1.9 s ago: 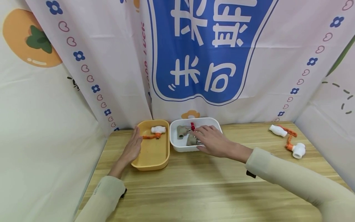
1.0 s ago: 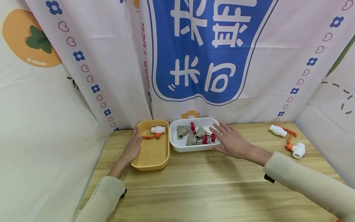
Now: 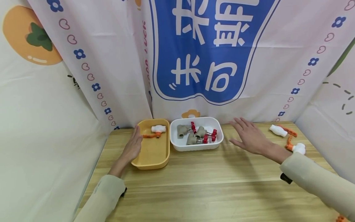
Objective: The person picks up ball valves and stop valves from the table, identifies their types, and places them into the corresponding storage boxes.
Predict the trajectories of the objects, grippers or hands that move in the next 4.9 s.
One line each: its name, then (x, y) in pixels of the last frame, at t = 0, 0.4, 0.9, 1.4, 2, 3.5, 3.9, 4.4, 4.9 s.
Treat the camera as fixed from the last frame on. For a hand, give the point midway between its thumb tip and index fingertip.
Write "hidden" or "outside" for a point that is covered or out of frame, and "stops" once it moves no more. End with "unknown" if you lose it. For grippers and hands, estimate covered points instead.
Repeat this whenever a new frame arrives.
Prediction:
white ball valve with orange handle: (280, 131) (280, 131) (280, 131) (280, 131) (280, 131) (274, 129) (273, 130) (271, 132) (270, 132)
right hand: (225, 130) (234, 131) (243, 131) (251, 126) (257, 125) (263, 129) (261, 131) (259, 135) (259, 134)

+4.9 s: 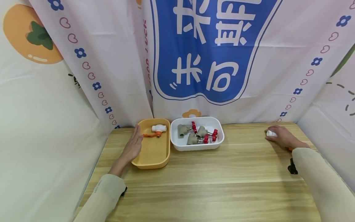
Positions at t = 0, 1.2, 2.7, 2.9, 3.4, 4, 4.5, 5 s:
white ball valve with orange handle: (272, 133) (270, 134) (252, 130) (249, 129) (239, 129) (229, 131) (221, 132) (214, 132)
right hand: (260, 134) (260, 136) (243, 132) (240, 131) (230, 131) (218, 133) (211, 134) (205, 134)

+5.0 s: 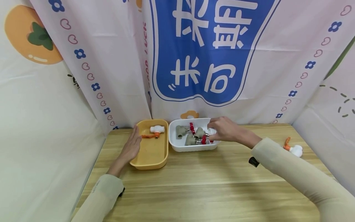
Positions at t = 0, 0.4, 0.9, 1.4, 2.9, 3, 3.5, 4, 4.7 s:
white ball valve with orange handle: (212, 131) (205, 131) (191, 132) (184, 131) (155, 129) (153, 129) (151, 129) (148, 130) (151, 140)
right hand: (203, 135) (196, 134) (182, 135) (176, 133) (147, 133) (146, 133) (143, 133) (140, 135) (144, 143)

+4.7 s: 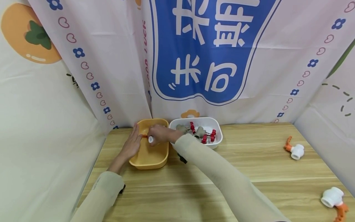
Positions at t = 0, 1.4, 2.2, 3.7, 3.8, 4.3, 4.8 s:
right hand: (145, 142) (151, 134) (164, 139) (195, 146) (198, 146) (210, 146) (225, 145)

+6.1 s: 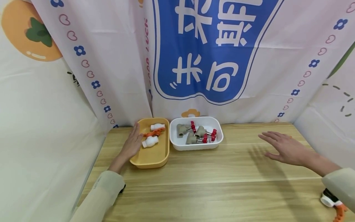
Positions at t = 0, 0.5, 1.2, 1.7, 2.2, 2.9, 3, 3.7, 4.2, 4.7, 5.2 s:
white ball valve with orange handle: (298, 150) (298, 150) (298, 150) (298, 150) (295, 153) (293, 153) (292, 153) (286, 150) (283, 148) (284, 145) (280, 142)
right hand: (257, 145) (269, 145) (282, 151) (286, 153) (286, 151) (282, 152) (282, 152) (276, 150) (275, 150) (276, 147) (273, 142)

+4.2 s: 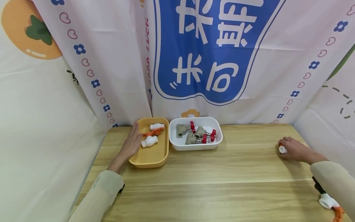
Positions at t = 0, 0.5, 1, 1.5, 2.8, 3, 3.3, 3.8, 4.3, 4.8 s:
white ball valve with orange handle: (283, 149) (284, 146) (280, 142) (270, 140) (250, 140) (247, 140) (243, 140) (236, 139) (228, 137) (220, 137)
right hand: (274, 151) (275, 148) (272, 143) (263, 140) (242, 138) (239, 139) (235, 139) (227, 138) (219, 135) (211, 135)

